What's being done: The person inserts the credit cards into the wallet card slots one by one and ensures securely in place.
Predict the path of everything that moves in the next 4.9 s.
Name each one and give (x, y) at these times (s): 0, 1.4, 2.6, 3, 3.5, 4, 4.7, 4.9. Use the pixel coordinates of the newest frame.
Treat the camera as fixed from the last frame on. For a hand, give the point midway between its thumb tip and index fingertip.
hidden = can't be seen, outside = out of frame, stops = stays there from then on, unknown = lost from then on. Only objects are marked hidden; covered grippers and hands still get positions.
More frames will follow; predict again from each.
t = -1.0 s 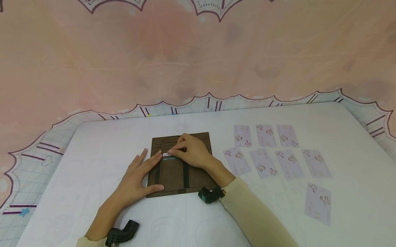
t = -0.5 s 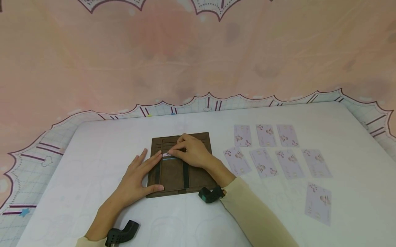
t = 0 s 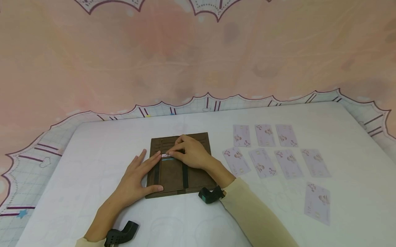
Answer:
right hand: (165, 154) (263, 155) (323, 192) (316, 199) (317, 199) (316, 202) (317, 196) (318, 192)

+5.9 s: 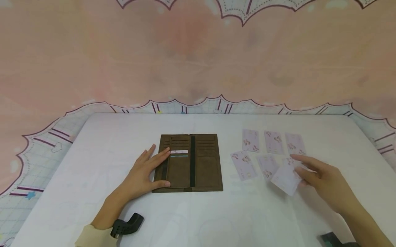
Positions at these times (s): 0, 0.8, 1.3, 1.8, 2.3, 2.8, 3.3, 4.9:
pale lilac floral card: (289, 176) (222, 139) (197, 133) (186, 131) (187, 133) (185, 135) (184, 138) (180, 144)
right hand: (289, 162) (226, 129) (201, 123) (190, 123) (190, 126) (189, 128) (185, 129) (182, 133)

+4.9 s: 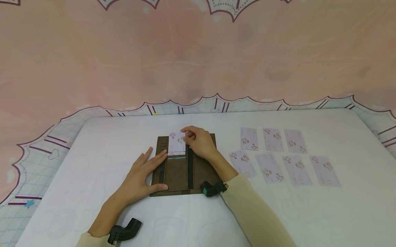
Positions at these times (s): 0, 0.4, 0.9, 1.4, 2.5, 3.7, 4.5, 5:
right hand: (178, 134) (178, 137) (180, 138) (180, 140) (180, 145) (181, 144) (181, 146) (180, 137)

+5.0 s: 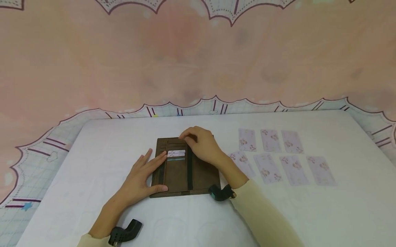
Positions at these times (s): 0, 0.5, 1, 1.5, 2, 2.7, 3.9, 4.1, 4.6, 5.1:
pale lilac floral card: (243, 165) (243, 165) (243, 165) (241, 165) (241, 164) (239, 161) (242, 156) (240, 157) (224, 145) (193, 137)
right hand: (179, 138) (215, 142) (234, 158) (233, 162) (233, 161) (233, 158) (234, 149) (234, 147) (222, 135) (193, 127)

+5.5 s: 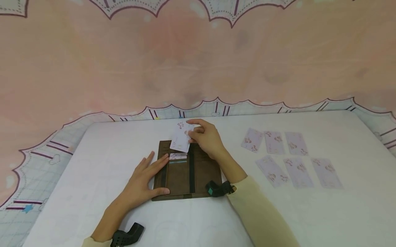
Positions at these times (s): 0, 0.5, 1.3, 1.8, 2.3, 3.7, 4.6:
pale lilac floral card: (182, 137) (181, 137) (182, 139) (180, 141) (179, 143) stops
right hand: (184, 127) (183, 128) (183, 130) (180, 131) (178, 133) (177, 137) (176, 140)

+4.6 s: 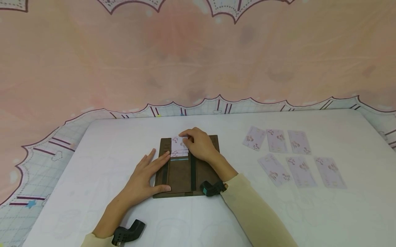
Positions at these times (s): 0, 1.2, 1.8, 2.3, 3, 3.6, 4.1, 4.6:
right hand: (178, 137) (178, 138) (179, 139) (179, 141) (180, 142) stops

